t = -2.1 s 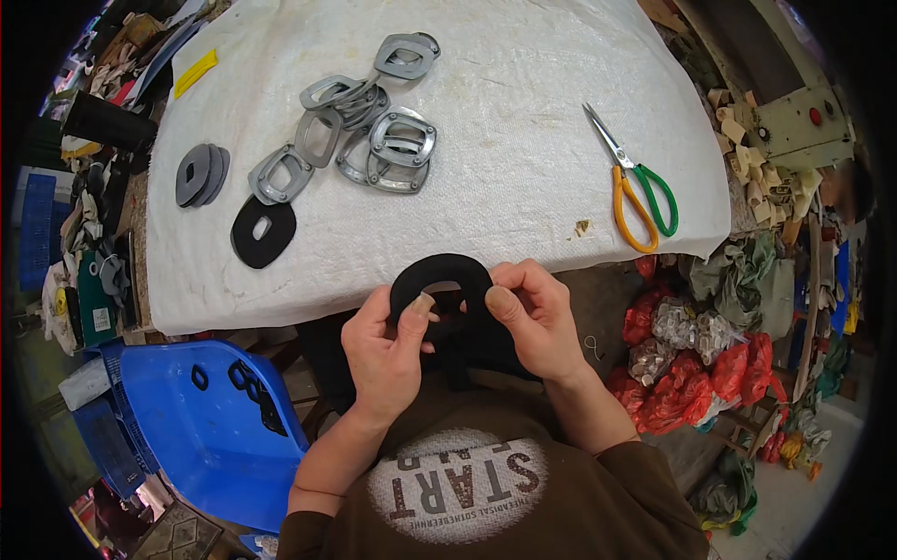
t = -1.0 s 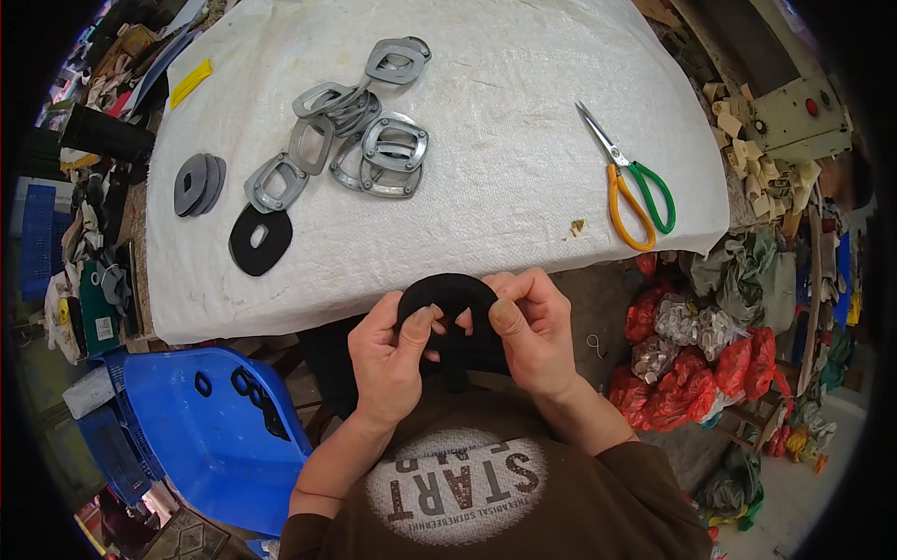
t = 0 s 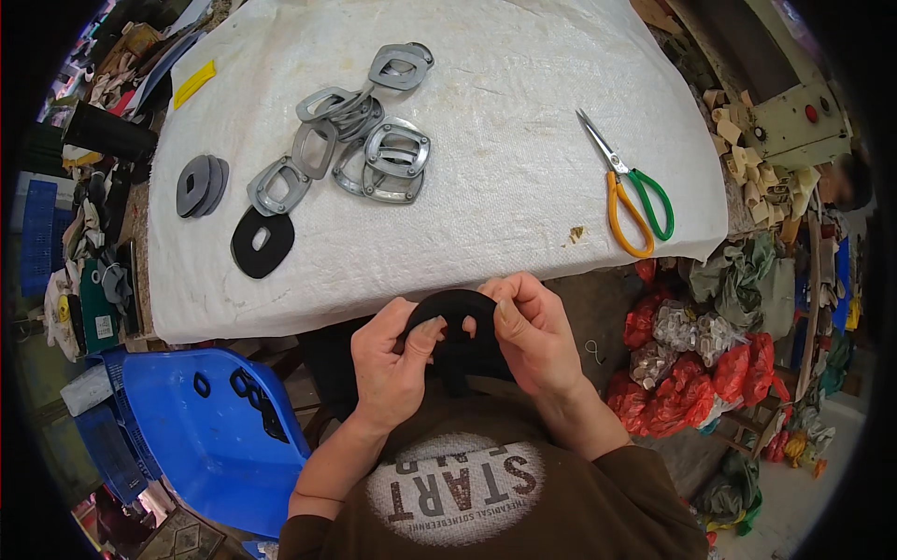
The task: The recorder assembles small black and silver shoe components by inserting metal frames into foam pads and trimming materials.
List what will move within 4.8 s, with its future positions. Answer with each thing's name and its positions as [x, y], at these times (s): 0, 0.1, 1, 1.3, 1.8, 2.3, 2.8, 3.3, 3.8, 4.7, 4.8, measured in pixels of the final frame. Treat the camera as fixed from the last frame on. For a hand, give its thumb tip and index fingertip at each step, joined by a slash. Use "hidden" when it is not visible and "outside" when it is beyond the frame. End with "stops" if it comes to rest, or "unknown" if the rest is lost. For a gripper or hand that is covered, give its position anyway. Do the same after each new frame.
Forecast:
black fabric-covered metal buckle: [453, 325] [455, 325] [454, 327] [451, 329] [452, 334] [448, 338] [450, 329] [471, 344] [454, 315] stops
left hand: [439, 316]/[440, 325] [443, 320]/[443, 329] [443, 317]/[442, 318] [445, 328]/[442, 323] [448, 334]/[449, 324] [449, 335]/[441, 323] [451, 333]/[447, 320] [459, 337]/[460, 324] [458, 326]/[458, 309] [431, 320]/[432, 309] [433, 322]/[434, 313]
right hand: [498, 307]/[493, 307] [501, 300]/[495, 306] [497, 306]/[494, 303] [502, 314]/[499, 316] [498, 316]/[490, 317] [493, 321]/[494, 330] [497, 314]/[485, 324] [487, 311]/[480, 325] [487, 295]/[483, 304] [499, 297]/[498, 306] [503, 299]/[499, 311]

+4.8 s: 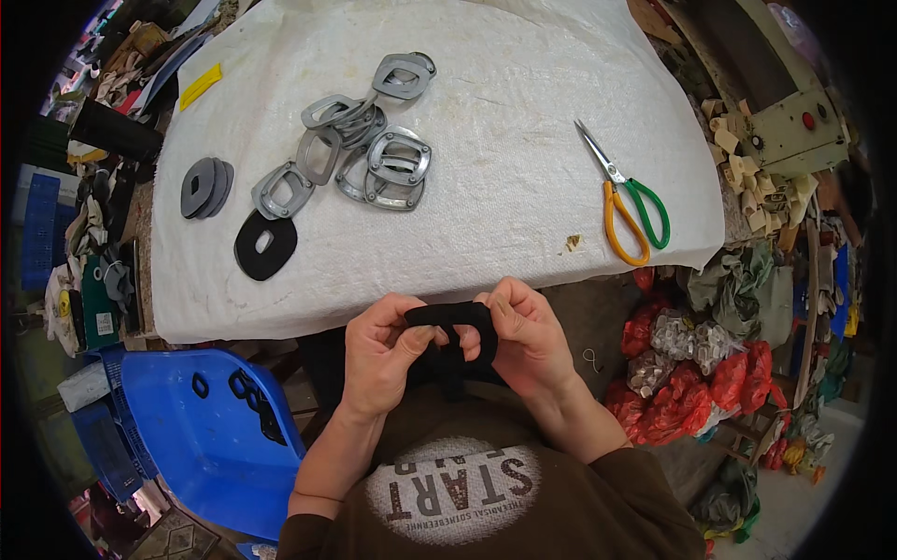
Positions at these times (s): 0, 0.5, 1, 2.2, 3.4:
black fabric-covered metal buckle: [451, 326] [452, 330] [452, 334] [457, 354] [447, 319]
left hand: [431, 326]/[432, 318] [432, 332]/[436, 317] [433, 331]/[435, 315] [456, 352]/[456, 337] [448, 327]/[446, 303]
right hand: [499, 305]/[495, 316] [516, 296]/[490, 315] [497, 306]/[491, 326] [485, 327]/[481, 338] [473, 332]/[476, 283]

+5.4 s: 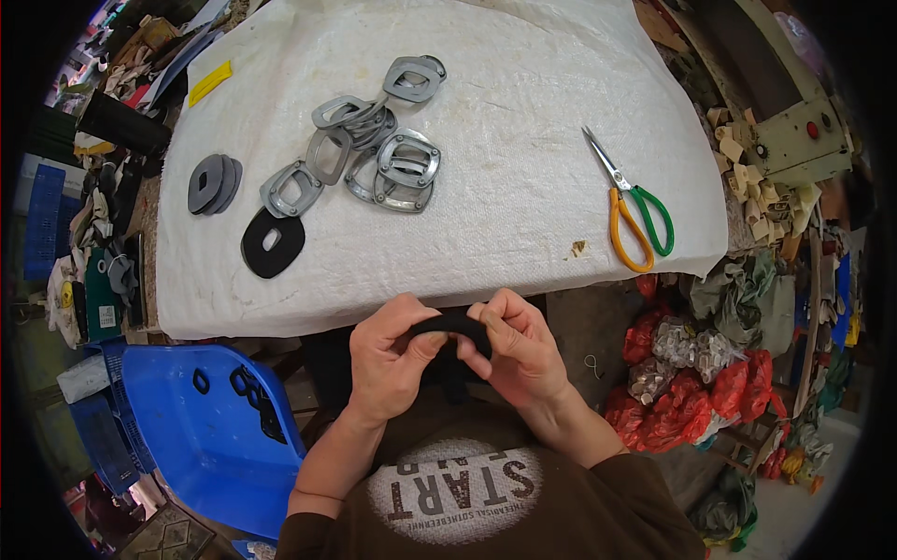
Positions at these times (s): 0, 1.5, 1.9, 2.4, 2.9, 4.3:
left hand: [447, 333]/[447, 323] [453, 340]/[448, 328] [461, 345]/[462, 330] [437, 320]/[438, 307] [442, 326]/[443, 318] [444, 329]/[439, 315]
right hand: [497, 314]/[492, 325] [490, 323]/[489, 326] [488, 323]/[483, 330] [509, 323]/[491, 278] [496, 314]/[489, 322] [493, 316]/[477, 312]

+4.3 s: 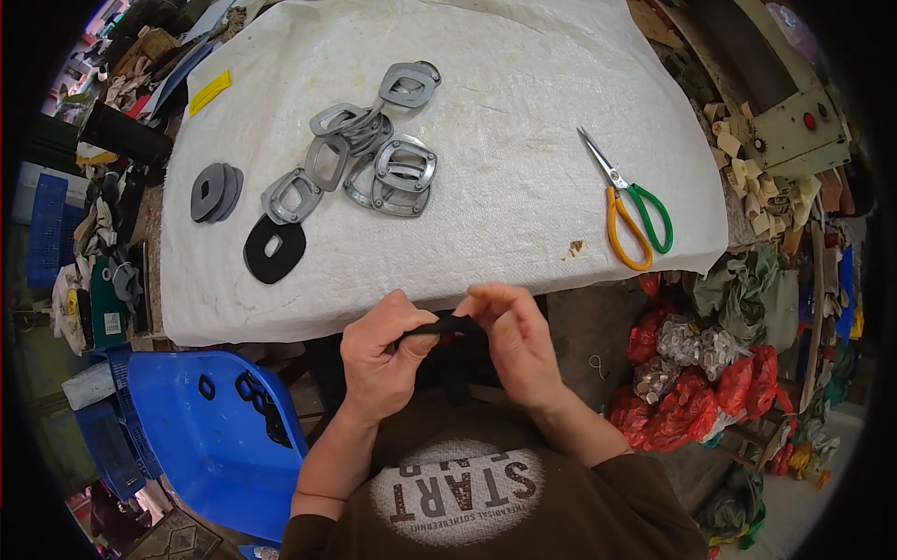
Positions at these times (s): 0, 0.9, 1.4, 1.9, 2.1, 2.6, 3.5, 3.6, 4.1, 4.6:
black fabric-covered metal buckle: [442, 329] [456, 337] [452, 334] [460, 352] [458, 345] [452, 347] [444, 336] [443, 336] [443, 340] [443, 332]
left hand: [440, 331]/[436, 318] [456, 344]/[454, 329] [449, 340]/[449, 329] [460, 352]/[453, 335] [459, 348]/[454, 334] [459, 349]/[453, 332] [444, 332]/[440, 327] [445, 333]/[440, 328] [436, 336]/[432, 342] [431, 331]/[433, 338]
right hand: [489, 317]/[474, 314] [498, 317]/[492, 333] [497, 331]/[490, 335] [497, 337]/[485, 342] [499, 316]/[473, 314] [496, 329]/[491, 341] [488, 340]/[471, 326] [486, 336]/[475, 334] [485, 320]/[474, 331] [488, 322]/[486, 329]

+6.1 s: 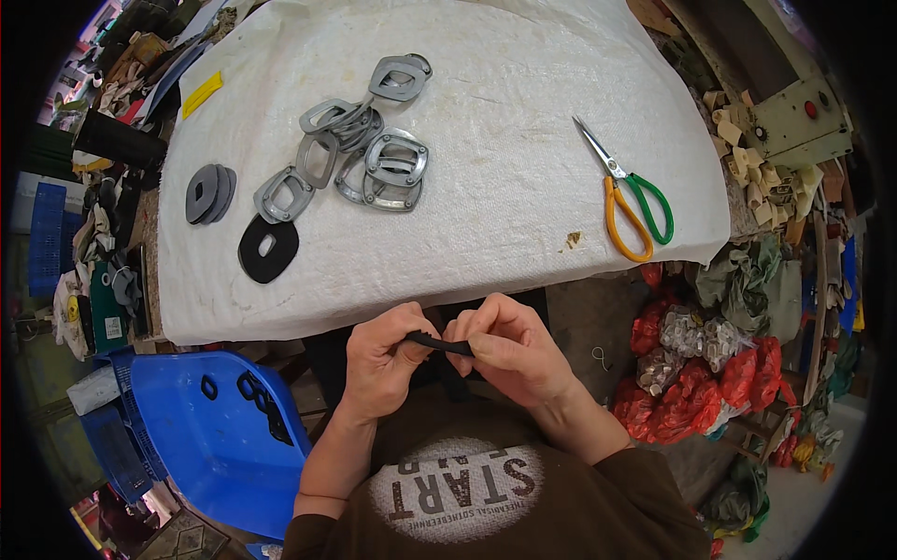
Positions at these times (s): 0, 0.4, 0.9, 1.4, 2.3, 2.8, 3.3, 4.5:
black fabric-covered metal buckle: [439, 344] [458, 352] [457, 328] [461, 341] [456, 331] [474, 307] [454, 326] [463, 344]
left hand: [439, 343]/[437, 340] [452, 350]/[444, 346] [456, 333]/[457, 327] [462, 349]/[456, 334] [444, 330]/[437, 324] [452, 350]/[432, 296] [437, 324]/[456, 338] [447, 312]/[451, 354]
right hand: [479, 338]/[473, 334] [480, 328]/[465, 305] [474, 335]/[472, 325] [489, 343]/[481, 335] [521, 313]/[479, 282] [498, 303]/[485, 269] [481, 311]/[467, 311] [474, 320]/[468, 331]

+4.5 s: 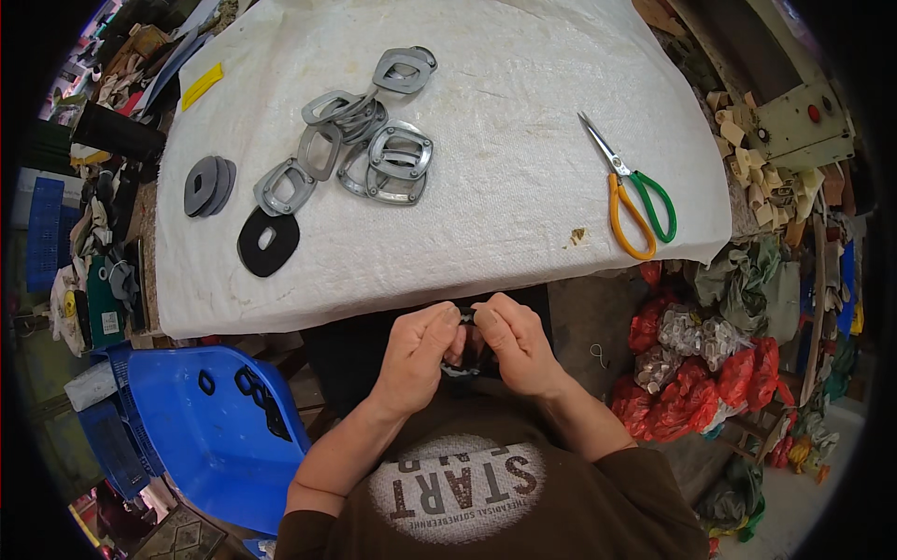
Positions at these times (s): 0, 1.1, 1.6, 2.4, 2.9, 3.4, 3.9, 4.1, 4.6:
black fabric-covered metal buckle: [467, 340] [453, 318] [455, 326] [447, 309] [472, 295] [446, 307] [437, 326] [420, 323] [251, 389]
left hand: [451, 307]/[454, 350] [417, 301]/[443, 326] [423, 299]/[433, 318] [413, 299]/[434, 316] [469, 323]/[456, 291] [447, 333]/[448, 316] [409, 318]/[435, 326] [390, 321]/[413, 326] [251, 399]/[257, 398]
right hand: [478, 316]/[471, 328] [480, 305]/[461, 293] [479, 317]/[458, 326] [457, 324]/[467, 278] [497, 309]/[502, 253] [473, 306]/[467, 265] [461, 309]/[451, 283] [454, 301]/[441, 283] [410, 241]/[398, 220]

